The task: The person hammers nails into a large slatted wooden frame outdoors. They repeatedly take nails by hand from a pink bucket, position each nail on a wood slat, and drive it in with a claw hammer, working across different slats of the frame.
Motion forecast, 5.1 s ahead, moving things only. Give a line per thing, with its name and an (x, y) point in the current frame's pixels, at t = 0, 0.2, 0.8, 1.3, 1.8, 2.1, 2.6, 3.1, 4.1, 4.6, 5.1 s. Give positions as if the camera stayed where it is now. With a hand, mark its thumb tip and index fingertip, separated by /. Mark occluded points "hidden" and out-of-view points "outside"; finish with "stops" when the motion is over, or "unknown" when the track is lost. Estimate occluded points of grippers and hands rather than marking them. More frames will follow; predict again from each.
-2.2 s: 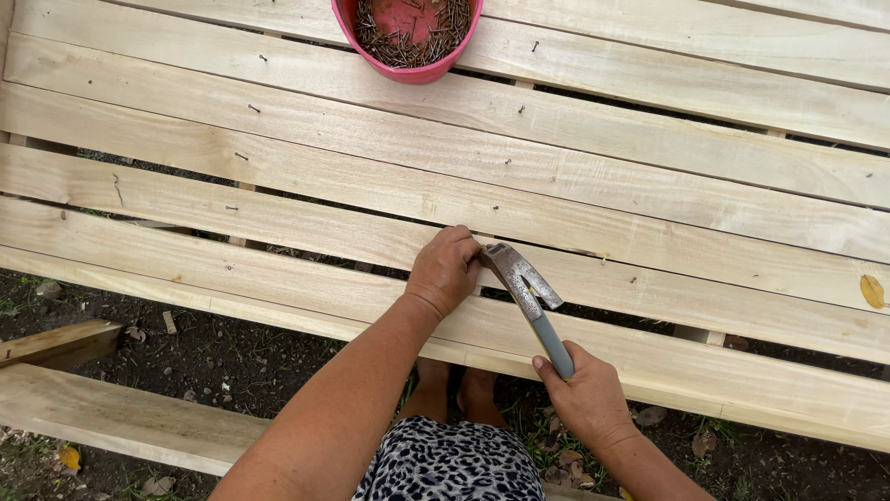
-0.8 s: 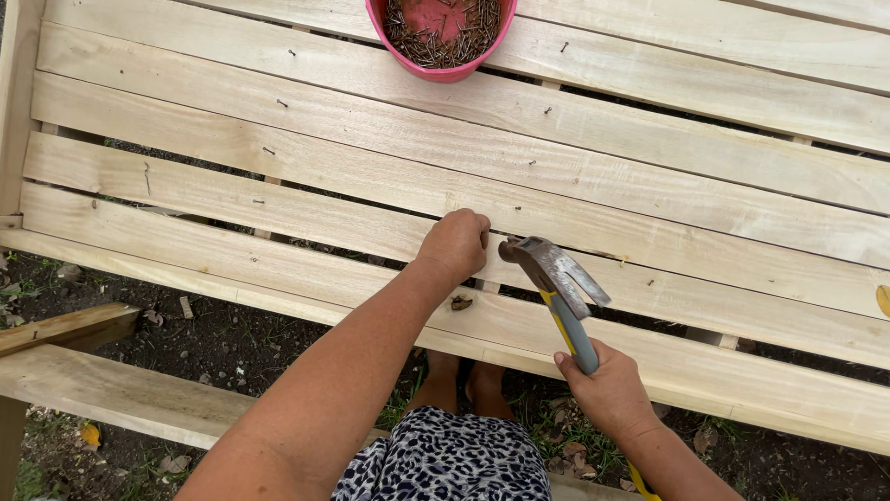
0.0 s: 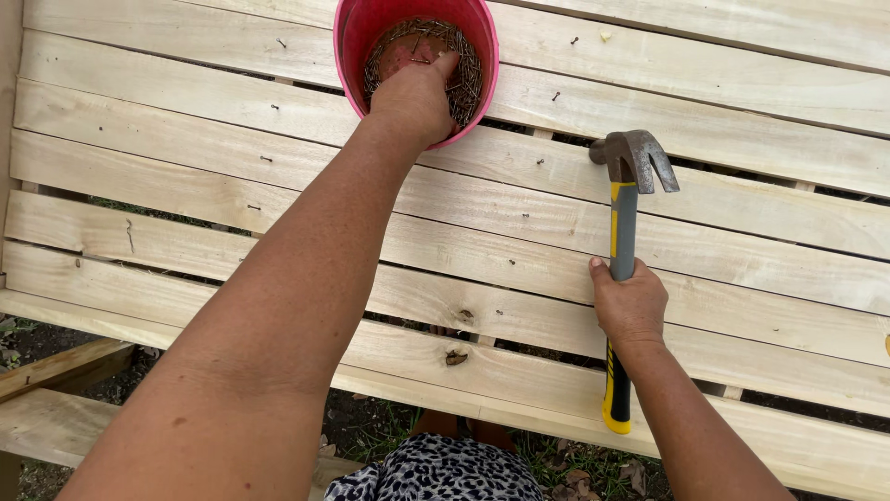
claw hammer with grey and yellow handle: (623, 237) (623, 235) (627, 238) (632, 250) (605, 322) (582, 374) (562, 424) (552, 428) (546, 432) (571, 451) (549, 419)
small metal nail: hidden hidden hidden hidden hidden (480, 313) (480, 378) (486, 383) hidden hidden hidden
left hand: (437, 121)/(456, 64) (443, 110)/(474, 79) (457, 145)/(461, 138) (427, 132)/(445, 116) (447, 172)/(460, 172) (473, 311)/(479, 305) (477, 374)/(474, 370) (478, 383)/(481, 379) (475, 382)/(475, 376) (461, 374)/(466, 366) (454, 372)/(463, 360)
right hand: (592, 256)/(602, 273) (593, 259)/(601, 277) (595, 261)/(604, 279) (598, 276)/(609, 295) (580, 352)/(592, 364) (567, 413)/(583, 411) (562, 473)/(573, 460) (558, 478)/(571, 467) (548, 475)/(560, 472) (556, 488)/(569, 457) (562, 463)/(579, 465)

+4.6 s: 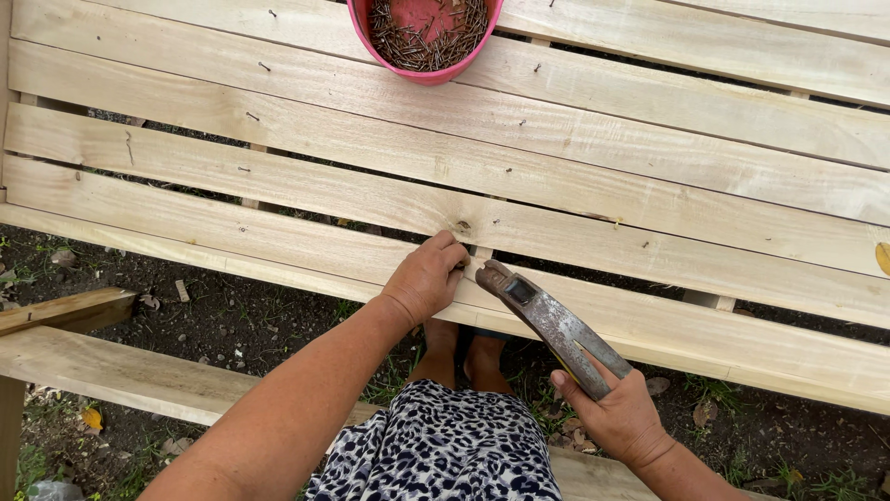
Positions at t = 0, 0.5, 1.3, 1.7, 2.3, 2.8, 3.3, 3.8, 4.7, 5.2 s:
claw hammer with grey and yellow handle: (566, 345) (545, 324) (560, 331) (559, 330) (550, 334) (550, 331) (540, 325) (540, 334) (563, 299) (550, 315)
left hand: (458, 275)/(463, 267) (451, 275)/(460, 264) (473, 276)/(476, 273) (476, 283)/(476, 282) (475, 287)/(473, 284) (471, 286)/(473, 270) (443, 315)/(456, 248) (437, 318)/(456, 255) (432, 317)/(453, 257) (433, 312)/(453, 253)
right hand: (551, 375)/(564, 354) (557, 362)/(574, 366) (558, 368)/(569, 360) (561, 367)/(571, 364) (551, 371)/(558, 369) (554, 370)/(564, 365) (549, 372)/(560, 369) (561, 383)/(577, 394) (553, 355)/(567, 369) (544, 357)/(561, 371)

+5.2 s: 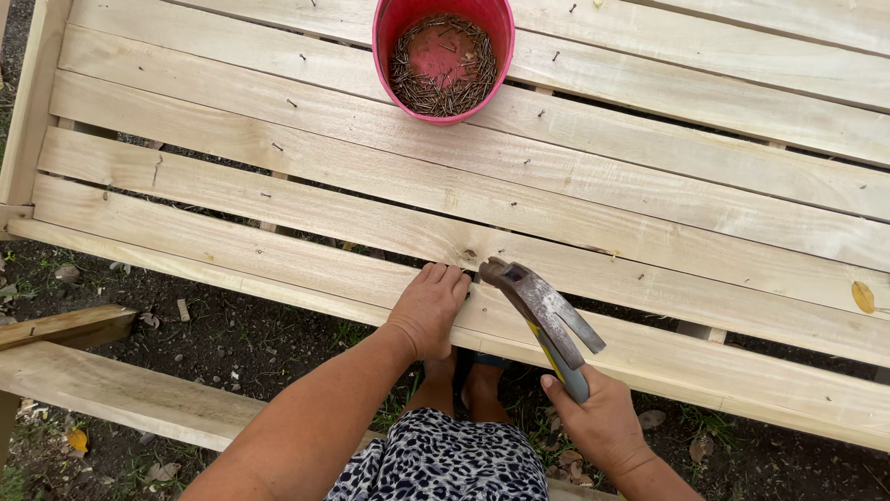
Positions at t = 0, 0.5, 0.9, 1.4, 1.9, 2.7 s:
claw hammer with grey and yellow handle: (552, 341) (553, 363) (563, 331) (536, 343) (520, 347) (516, 307)
left hand: (441, 335)/(461, 279) (440, 338)/(460, 285) (441, 339)/(460, 276) (436, 332)/(449, 271) (431, 339)/(446, 277) (448, 180)/(447, 118)
right hand: (547, 381)/(562, 395) (546, 395)/(553, 379) (552, 373)/(571, 398) (546, 382)/(560, 387) (545, 392)/(558, 403) (541, 344)/(558, 357)

